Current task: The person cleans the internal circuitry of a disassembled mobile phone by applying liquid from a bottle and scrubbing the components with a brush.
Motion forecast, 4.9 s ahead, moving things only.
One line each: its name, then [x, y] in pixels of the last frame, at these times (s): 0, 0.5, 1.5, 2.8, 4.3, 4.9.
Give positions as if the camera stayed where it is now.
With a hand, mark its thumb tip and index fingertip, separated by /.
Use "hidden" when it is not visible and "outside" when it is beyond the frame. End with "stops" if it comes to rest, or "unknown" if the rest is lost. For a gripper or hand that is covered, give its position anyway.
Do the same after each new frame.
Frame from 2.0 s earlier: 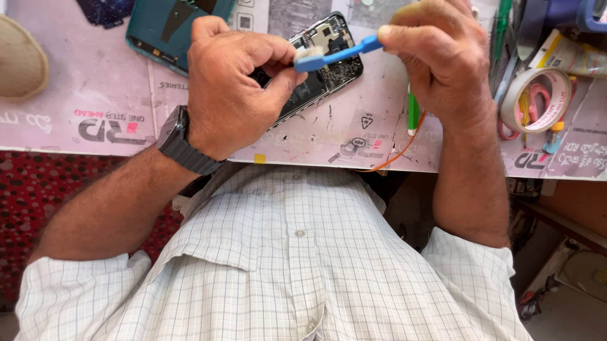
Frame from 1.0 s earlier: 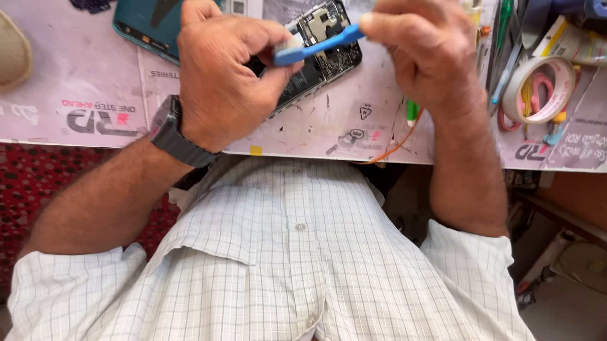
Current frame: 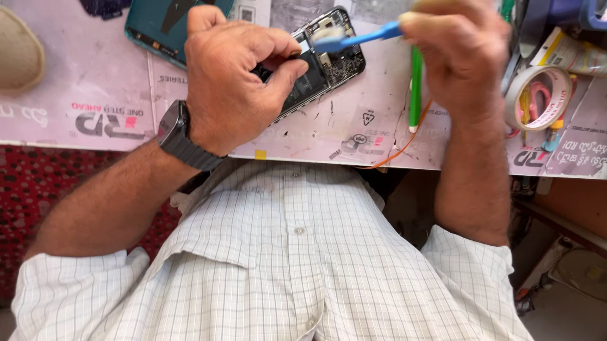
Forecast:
blue toothbrush: [387, 31] [357, 42] [359, 45] [383, 36] [363, 38] [367, 42]
right hand: [416, 23]/[405, 18] [384, 40]/[380, 36] [385, 37]/[382, 36] [411, 34]/[406, 31] [396, 33]/[396, 32] [393, 34]/[386, 33]

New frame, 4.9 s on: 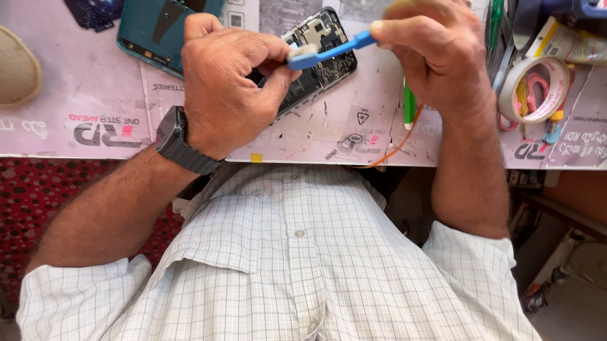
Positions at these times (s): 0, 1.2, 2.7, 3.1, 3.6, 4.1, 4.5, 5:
blue toothbrush: [359, 41] [363, 32] outside [358, 16] [372, 38] [373, 41] [371, 41] [372, 47]
left hand: [288, 65]/[288, 64] [281, 55]/[283, 59] [275, 32]/[277, 34] [275, 49]/[270, 50] [277, 61]/[273, 52] stops
right hand: [386, 32]/[378, 31] [383, 26]/[380, 23] outside [397, 17]/[395, 9] [397, 38]/[393, 28] [396, 43]/[391, 33] [397, 44]/[393, 35] [391, 46]/[394, 38]

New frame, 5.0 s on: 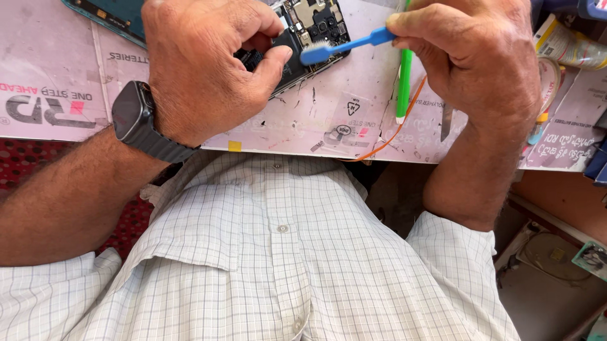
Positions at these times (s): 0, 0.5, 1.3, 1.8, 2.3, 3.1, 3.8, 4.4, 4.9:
blue toothbrush: [378, 36] [378, 39] [397, 37] [383, 36] [379, 41] outside outside [435, 24] [397, 38]
green utility knife: [405, 73] [405, 73] [405, 73] [405, 73] [405, 73] [405, 73] [405, 73] [405, 73] [366, 62]
left hand: [276, 48]/[270, 38] [274, 49]/[272, 39] [272, 49]/[272, 41] [275, 46]/[272, 40] [272, 50]/[268, 41] [286, 47]/[268, 37] [252, 51]/[251, 12] [257, 35]/[259, 26] [266, 48]/[265, 30]
right hand: [398, 37]/[403, 28] [401, 42]/[402, 30] [411, 41]/[420, 26] [400, 38]/[403, 26] [398, 43]/[403, 31] [421, 17]/[429, 1] [432, 7]/outside [401, 56]/[439, 36] [373, 65]/[368, 47]

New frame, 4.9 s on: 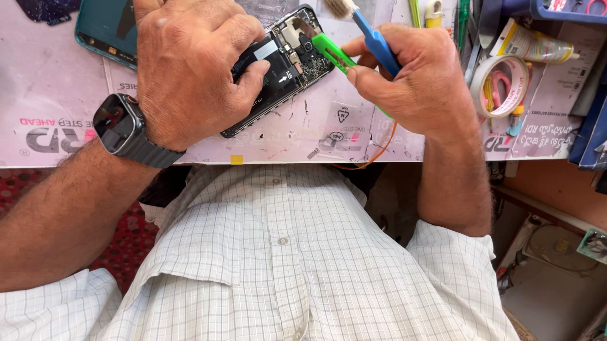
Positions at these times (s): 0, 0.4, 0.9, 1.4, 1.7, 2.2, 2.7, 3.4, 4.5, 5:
blue toothbrush: [377, 45] [369, 54] [370, 51] [385, 41] [412, 17] [348, 45] [333, 27] [338, 13] [328, 8] [317, 6]
green utility knife: [349, 68] [343, 75] [338, 78] [350, 61] [383, 27] [411, 93] stops
left hand: [253, 63]/[251, 46] [255, 62]/[253, 46] [268, 66]/[255, 39] [255, 49]/[257, 47] [248, 41]/[258, 40] [246, 32]/[247, 35] [248, 39]/[248, 36] [241, 42]/[249, 35] [245, 44]/[252, 47] [240, 30]/[250, 25]
right hand: [356, 71]/[351, 55] [352, 77]/[346, 62] [347, 82]/[340, 66] [363, 64]/[356, 51] [395, 39]/[404, 20] [349, 56]/[352, 28] [340, 38]/[341, 16] [344, 19]/outside [353, 4]/outside [351, 2]/outside

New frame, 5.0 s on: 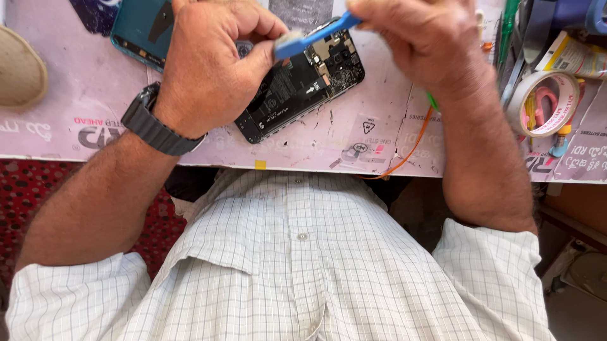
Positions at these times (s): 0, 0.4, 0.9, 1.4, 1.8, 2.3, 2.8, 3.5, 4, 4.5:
blue toothbrush: [346, 21] [343, 23] [355, 7] [345, 13] [356, 9] [357, 9] outside [356, 6] [343, 9] [347, 5]
right hand: [379, 17]/[368, 8] [359, 22]/[357, 10] [375, 13]/outside [364, 14]/[361, 3] [384, 1]/outside [375, 10]/outside outside [378, 4]/outside [371, 12]/outside [383, 8]/outside

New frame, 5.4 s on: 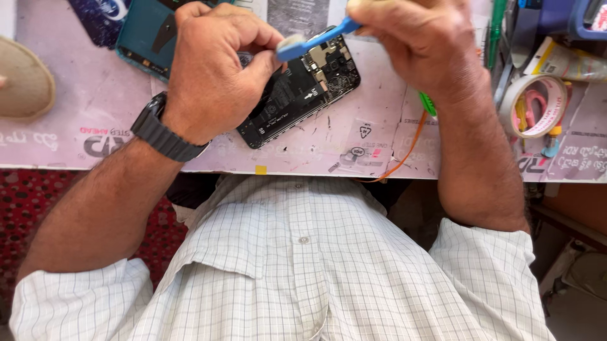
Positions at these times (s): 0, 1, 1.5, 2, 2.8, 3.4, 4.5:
blue toothbrush: [348, 26] [349, 23] [343, 29] [374, 15] [360, 31] [339, 26] [338, 26]
left hand: [270, 55]/[276, 60] [273, 55]/[271, 53] [265, 48]/[277, 47] [269, 52]/[276, 43] [267, 52]/[275, 39] [267, 44]/[279, 42] [283, 47]/[283, 40]
right hand: [366, 21]/[362, 11] [370, 20]/[362, 10] [366, 30]/[360, 15] [397, 15]/[390, 9] [388, 39]/[377, 22] [359, 33]/[355, 15] [361, 27]/[352, 13]

